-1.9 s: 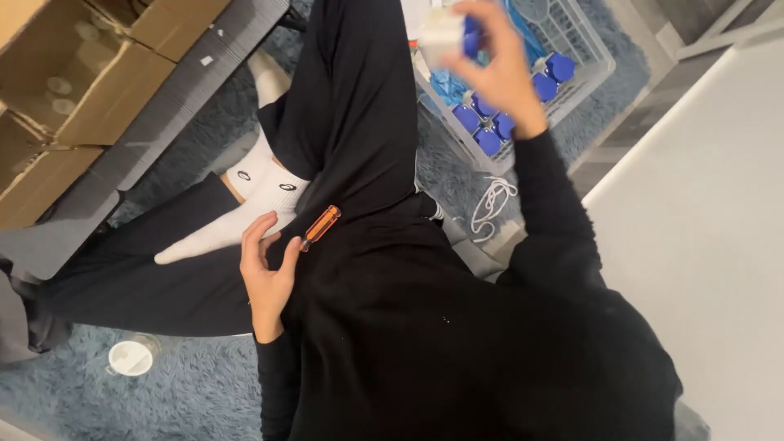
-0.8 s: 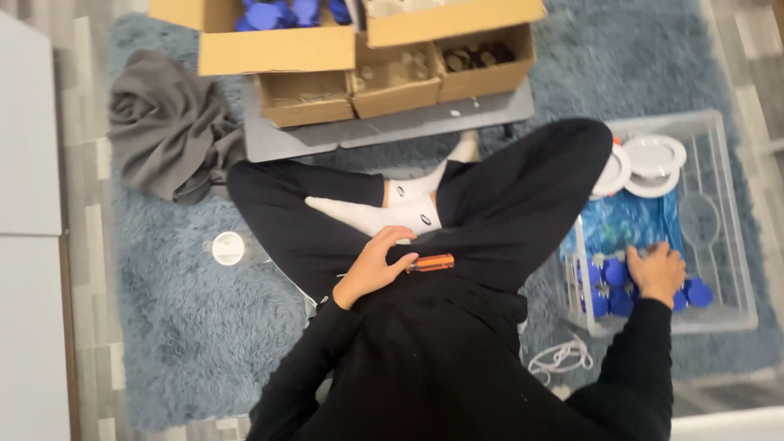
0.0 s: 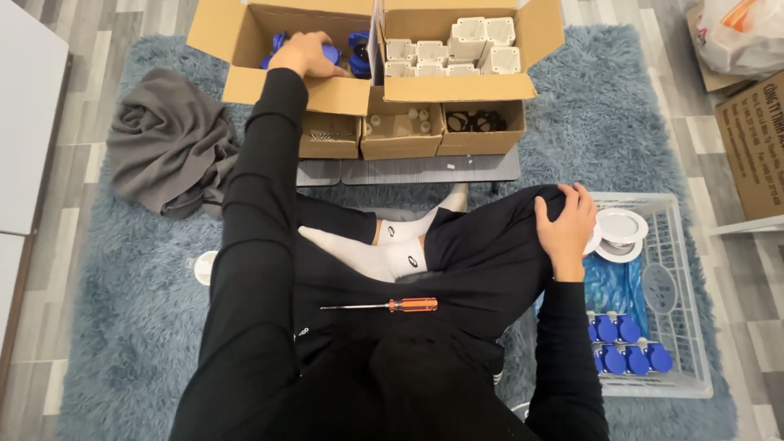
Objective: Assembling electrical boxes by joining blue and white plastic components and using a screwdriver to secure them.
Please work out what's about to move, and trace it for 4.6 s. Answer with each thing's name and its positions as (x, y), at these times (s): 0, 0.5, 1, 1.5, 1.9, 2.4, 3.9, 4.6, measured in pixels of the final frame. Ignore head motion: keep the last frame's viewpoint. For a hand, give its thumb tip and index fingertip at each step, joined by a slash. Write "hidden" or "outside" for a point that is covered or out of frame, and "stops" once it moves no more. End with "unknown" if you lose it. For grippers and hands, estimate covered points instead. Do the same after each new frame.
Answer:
blue socket with flip lid: hidden hidden hidden outside (332, 79) (382, 154) (390, 168) (382, 159)
thin black gasket: hidden hidden hidden hidden hidden hidden (466, 110) (413, 169)
left hand: (348, 79)/(328, 42) (365, 74)/(348, 46) (351, 34)/(344, 38) (336, 9)/(307, 5) (344, 93)/(339, 55) (392, 174)/(380, 132) (409, 173)/(386, 153) (401, 175)/(404, 164)
right hand: (539, 201)/(561, 188) (540, 197)/(561, 183) (541, 196)/(562, 182) (545, 193)/(566, 180) (506, 131)/(508, 117) (444, 107)/(466, 116) (480, 112)/(469, 103) (423, 168)/(427, 146)

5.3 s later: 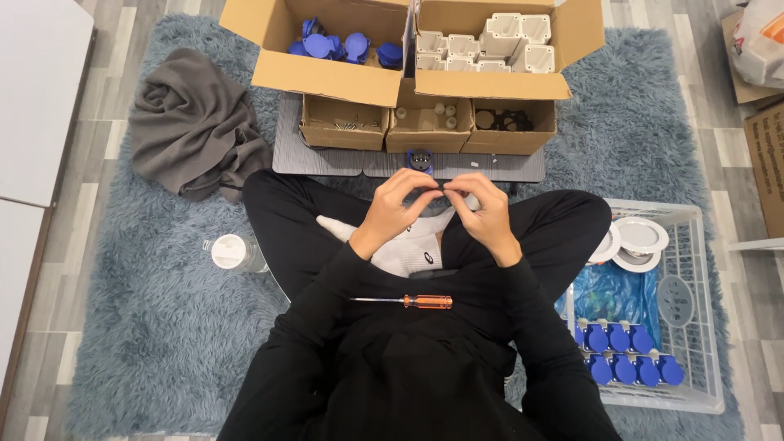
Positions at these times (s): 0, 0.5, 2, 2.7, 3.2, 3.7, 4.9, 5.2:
blue socket with flip lid: (419, 162) (419, 162) (424, 173) (426, 172) (424, 174) (424, 175) (403, 214) (402, 211)
thin black gasket: (441, 189) (440, 183) (424, 171) (425, 170) (424, 173) (425, 174) (407, 214) (406, 211)
white plastic housing: (501, 33) (501, 33) (501, 33) (501, 33) hidden hidden (493, 10) (498, 10)
left hand: (436, 189)/(438, 185) (427, 187)/(429, 184) (415, 172)/(417, 176) (419, 180)/(415, 183) (434, 192)/(412, 158) (434, 197)/(412, 159) (410, 237)/(406, 198) (407, 236)/(403, 196)
right hand: (446, 189)/(445, 186) (449, 184)/(449, 183) (435, 172)/(433, 173) (435, 178)/(436, 179) (437, 178)/(433, 179) (436, 187)/(436, 186) (478, 18)/(497, 6) (484, 20)/(507, 24)

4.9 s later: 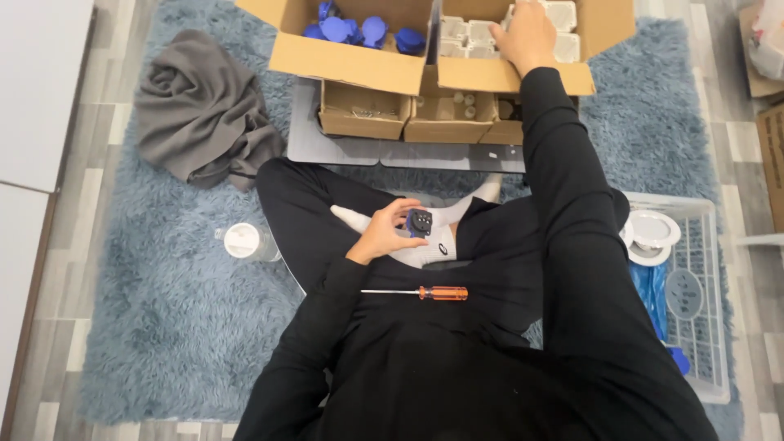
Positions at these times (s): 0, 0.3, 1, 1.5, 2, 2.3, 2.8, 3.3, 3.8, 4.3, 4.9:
blue socket with flip lid: (418, 223) (417, 220) (415, 226) (437, 250) (441, 251) (437, 246) (400, 243) (397, 244) (397, 245) (402, 241) (393, 237)
white plastic housing: (513, 17) (520, 18) (487, 223) (444, 254) (449, 254) (448, 251) (419, 237) (417, 240) (416, 241) (421, 236) (408, 226)
left hand: (422, 245)/(419, 205) (420, 243)/(417, 203) (420, 249)/(417, 209) (445, 279)/(439, 234) (444, 279)/(442, 237) (441, 263)/(438, 222) (414, 230)/(415, 209) (414, 237)/(416, 217) (415, 238)/(413, 220) (410, 241)/(413, 215) (406, 239)/(400, 205)
right hand: (496, 24)/(517, 12) (503, 27)/(527, 32) (481, 244)/(497, 213) (428, 281)/(441, 231) (433, 275)/(446, 230) (429, 275)/(445, 227) (433, 215)/(433, 175) (421, 121)/(427, 126) (417, 114)/(421, 121) (418, 112)/(429, 125) (442, 190)/(448, 173)

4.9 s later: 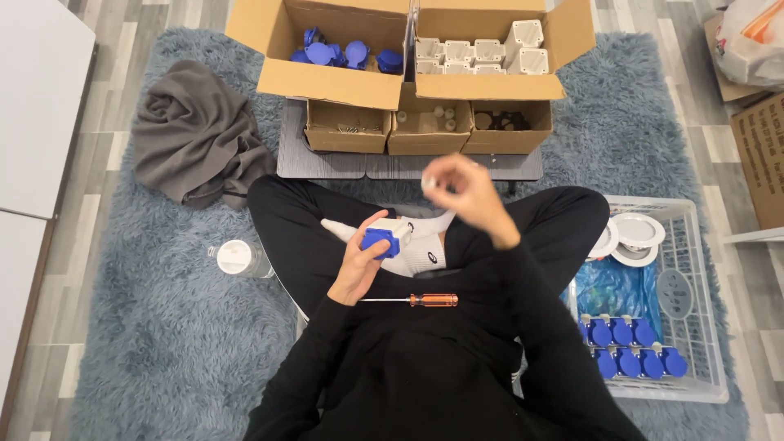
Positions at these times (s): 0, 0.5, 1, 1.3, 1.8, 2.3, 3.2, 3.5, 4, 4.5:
blue socket with flip lid: (380, 243) (383, 245) (393, 248) (402, 254) (422, 263) (408, 223) (418, 166) (416, 166) (415, 171) (412, 163)
white plastic housing: (393, 232) (396, 236) (400, 237) (404, 239) (416, 245) (421, 217) (417, 180) (415, 180) (411, 185) (410, 178)
small white round plug: (430, 184) (413, 243) (419, 246) (425, 247) hidden hidden hidden hidden hidden hidden
orange-handled screwdriver: (416, 300) (416, 300) (416, 300) (416, 300) (416, 300) (416, 300) (443, 268) (480, 162) (411, 115) (410, 115)
left hand: (392, 243)/(386, 211) (395, 238)/(389, 218) (409, 245)/(395, 220) (430, 260)/(405, 226) (443, 270)/(411, 226) (425, 222)/(408, 194) (426, 191)/(404, 153) (426, 188)/(405, 153) (428, 188)/(407, 155) (436, 189)/(399, 151)
right hand: (424, 194)/(428, 178) (414, 250)/(412, 237) (421, 255)/(419, 244) (424, 254)/(423, 246) (437, 235)/(431, 245) (444, 232)/(434, 241) (455, 270)/(450, 261) (526, 152)/(539, 136) (408, 114)/(414, 100) (413, 111)/(420, 99)

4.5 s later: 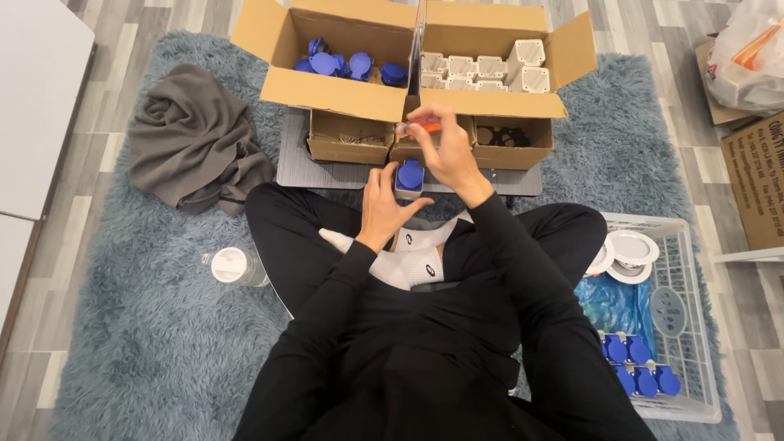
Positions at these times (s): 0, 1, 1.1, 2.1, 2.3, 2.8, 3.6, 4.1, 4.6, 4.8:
orange-handled screwdriver: (410, 129) (460, 121) (464, 123) (475, 132) (464, 129) (444, 128) (438, 123) stops
small metal screw: hidden (369, 119) (372, 123) (421, 170) (423, 172) (422, 171) hidden hidden hidden hidden
left hand: (432, 202)/(397, 162) (367, 122)/(370, 116) (369, 126)/(373, 121) (424, 195)/(413, 169) (425, 201)/(411, 170) stops
right hand: (413, 124)/(420, 113) (495, 115)/(506, 105) (500, 117)/(511, 105) (489, 119)/(521, 76) (472, 115)/(484, 99) (458, 122)/(454, 71) (453, 118)/(431, 62) (413, 109)/(430, 61) (426, 114)/(425, 66) (413, 108)/(429, 62)

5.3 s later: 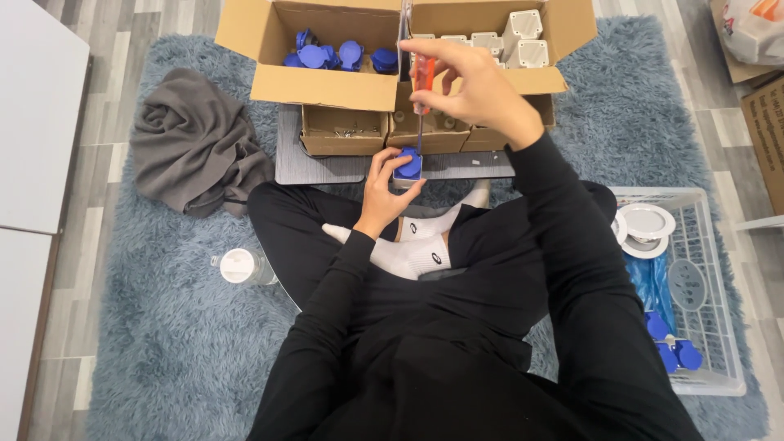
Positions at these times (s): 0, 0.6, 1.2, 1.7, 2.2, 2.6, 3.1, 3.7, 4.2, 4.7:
right hand: (416, 102)/(402, 46) (426, 104)/(400, 44) (442, 97)/(403, 44) (397, 90)/(409, 46) (418, 109)/(395, 57) (398, 90)/(398, 49) (404, 95)/(400, 52) (413, 102)/(406, 54) (424, 109)/(404, 53) (423, 95)/(427, 45)

